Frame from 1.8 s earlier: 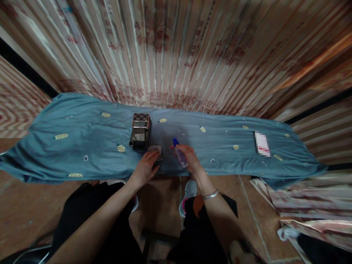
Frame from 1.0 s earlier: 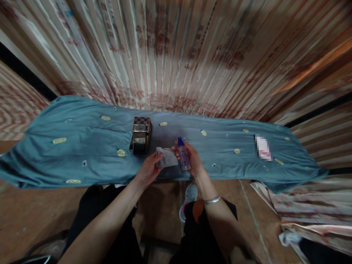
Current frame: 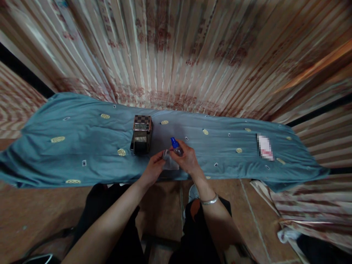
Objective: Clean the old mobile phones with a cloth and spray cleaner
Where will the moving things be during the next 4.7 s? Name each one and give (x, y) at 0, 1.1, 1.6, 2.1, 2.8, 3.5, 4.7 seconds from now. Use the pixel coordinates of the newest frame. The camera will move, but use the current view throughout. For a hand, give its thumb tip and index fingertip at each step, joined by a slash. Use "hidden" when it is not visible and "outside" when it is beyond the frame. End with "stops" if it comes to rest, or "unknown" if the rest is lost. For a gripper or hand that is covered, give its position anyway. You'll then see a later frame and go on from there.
small grey cleaning cloth: (170, 161) (171, 157) (170, 154) (168, 153) (165, 151) hidden (176, 149)
clear spray bottle with blue cap: (177, 147) (182, 146) (184, 143) (189, 157) (174, 154) (187, 147) hidden
left hand: (170, 162)/(172, 157) (170, 156)/(172, 154) (171, 153)/(170, 149) (162, 146)/(170, 145) (163, 147)/(168, 147) unknown
right hand: (170, 151)/(168, 142) (175, 151)/(174, 143) (181, 143)/(178, 140) (185, 146)/(177, 142) (170, 159)/(166, 146) (184, 151)/(187, 137) (179, 147)/(178, 149)

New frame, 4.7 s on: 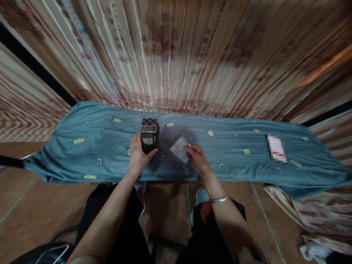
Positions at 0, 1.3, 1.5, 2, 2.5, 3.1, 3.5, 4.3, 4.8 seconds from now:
small grey cleaning cloth: (180, 149) (182, 145) (184, 143) (181, 140) (167, 149) (165, 148) (162, 150) (166, 150) (164, 154)
small black mobile phone: (147, 142) (157, 154) (162, 155) (170, 154) (166, 156) (165, 156) (166, 150) (168, 149) (169, 149)
left hand: (155, 149)/(140, 132) (159, 160)/(155, 156) (166, 160)/(164, 154) (163, 148)/(169, 146) (160, 149)/(168, 146) (157, 145)/(169, 143) (156, 146)/(166, 142) unknown
right hand: (182, 146)/(182, 149) (186, 142)/(185, 142) (188, 140)/(187, 141) (183, 144)/(178, 142) (172, 159)/(164, 145) (172, 158)/(164, 145) (170, 159)/(162, 147) (172, 157)/(164, 149) (169, 160)/(160, 152)

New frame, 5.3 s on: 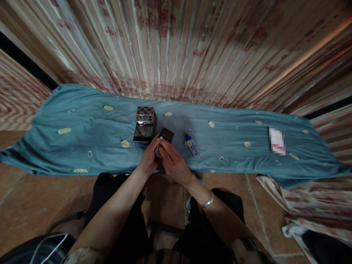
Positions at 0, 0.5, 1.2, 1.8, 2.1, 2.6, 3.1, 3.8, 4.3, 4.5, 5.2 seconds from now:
small grey cleaning cloth: (159, 148) (166, 138) (172, 137) (167, 145) (165, 144) (165, 149) (167, 149) (168, 146) (174, 137) (173, 139) (176, 139)
small black mobile phone: (164, 142) (164, 148) (167, 143) (162, 138) (162, 138) (164, 139) (165, 139) (171, 139) (171, 147) stops
left hand: (159, 139)/(162, 134) (159, 136)/(168, 136) (162, 140)/(164, 133) (157, 137)/(159, 132) (158, 136)/(159, 134) (164, 137)/(162, 137) (164, 137)/(166, 134) (171, 142)/(172, 137) (177, 147)/(177, 140) (176, 146)/(175, 139) (177, 148)/(177, 141)
right hand: (165, 157)/(154, 147) (172, 150)/(163, 136) (177, 146)/(171, 133) (173, 150)/(165, 143) (170, 152)/(164, 144) (171, 149)/(164, 144) (172, 149)/(165, 145) (174, 147)/(166, 139) (179, 144)/(172, 135) (177, 145)/(169, 137) (183, 142)/(176, 134)

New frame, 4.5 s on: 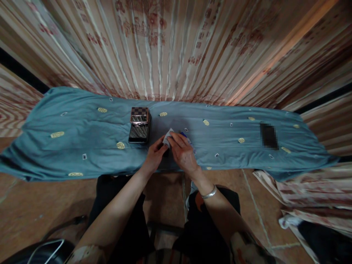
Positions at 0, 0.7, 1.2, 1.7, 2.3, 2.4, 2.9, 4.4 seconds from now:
small grey cleaning cloth: (168, 138) (171, 138) (178, 141) (178, 141) (173, 134) (172, 134) (175, 132) (164, 146)
small black mobile phone: (166, 147) (168, 146) (171, 145) (171, 147) (167, 144) (167, 144) (168, 143) (167, 139)
left hand: (171, 145)/(170, 138) (172, 147)/(172, 140) (175, 150)/(174, 139) (175, 151)/(174, 139) (165, 141)/(168, 134) (164, 140)/(168, 134) (164, 139)/(167, 134) (161, 138)/(168, 137)
right hand: (173, 144)/(164, 137) (178, 140)/(171, 133) (182, 138)/(174, 134) (182, 139)/(174, 136) (175, 139)/(174, 130) (172, 141)/(174, 130) (178, 140)/(174, 131) (172, 152)/(160, 147)

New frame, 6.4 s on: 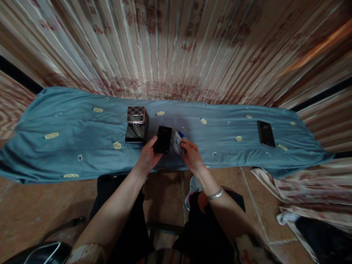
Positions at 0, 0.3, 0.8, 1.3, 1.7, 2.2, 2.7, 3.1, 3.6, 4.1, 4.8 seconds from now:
small grey cleaning cloth: (177, 142) (178, 144) (177, 143) (177, 139) (175, 134) (170, 135) (169, 136) (169, 136) (165, 139) (166, 138) (171, 134)
small black mobile phone: (163, 139) (167, 142) (166, 141) (167, 142) (167, 141) (171, 149) stops
left hand: (159, 136)/(162, 134) (164, 138)/(167, 136) (166, 138)/(167, 134) (172, 144)/(169, 136) (169, 140)/(171, 139) (169, 142)/(171, 142) stops
right hand: (179, 143)/(179, 141) (175, 144)/(178, 143) (176, 143)/(178, 142) (174, 144)/(174, 141) (176, 142)/(171, 134) (177, 146)/(170, 130) (178, 146)/(169, 131) (177, 145)/(169, 131) (175, 147)/(164, 134) (177, 146)/(165, 135) (178, 143)/(170, 130)

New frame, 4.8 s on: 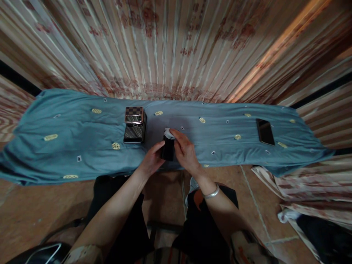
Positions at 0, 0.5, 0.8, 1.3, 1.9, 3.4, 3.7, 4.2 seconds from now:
small grey cleaning cloth: (169, 133) (161, 142) (162, 141) (168, 136) (159, 139) (162, 145) (163, 145) (158, 145)
small black mobile phone: (168, 147) (164, 143) (162, 139) (165, 142) (160, 139) (153, 135) (155, 136) (157, 137)
left hand: (166, 141)/(168, 141) (160, 138)/(162, 137) (159, 136)/(161, 135) (162, 136)/(167, 136) (158, 136)/(159, 135) (148, 132)/(156, 130) (150, 133)/(159, 132) (156, 135)/(158, 138)
right hand: (176, 142)/(167, 130) (171, 147)/(159, 137) (171, 148)/(158, 136) (176, 144)/(166, 132) (169, 146)/(157, 134) (171, 150)/(158, 143) (174, 149)/(161, 143) (169, 151)/(154, 144)

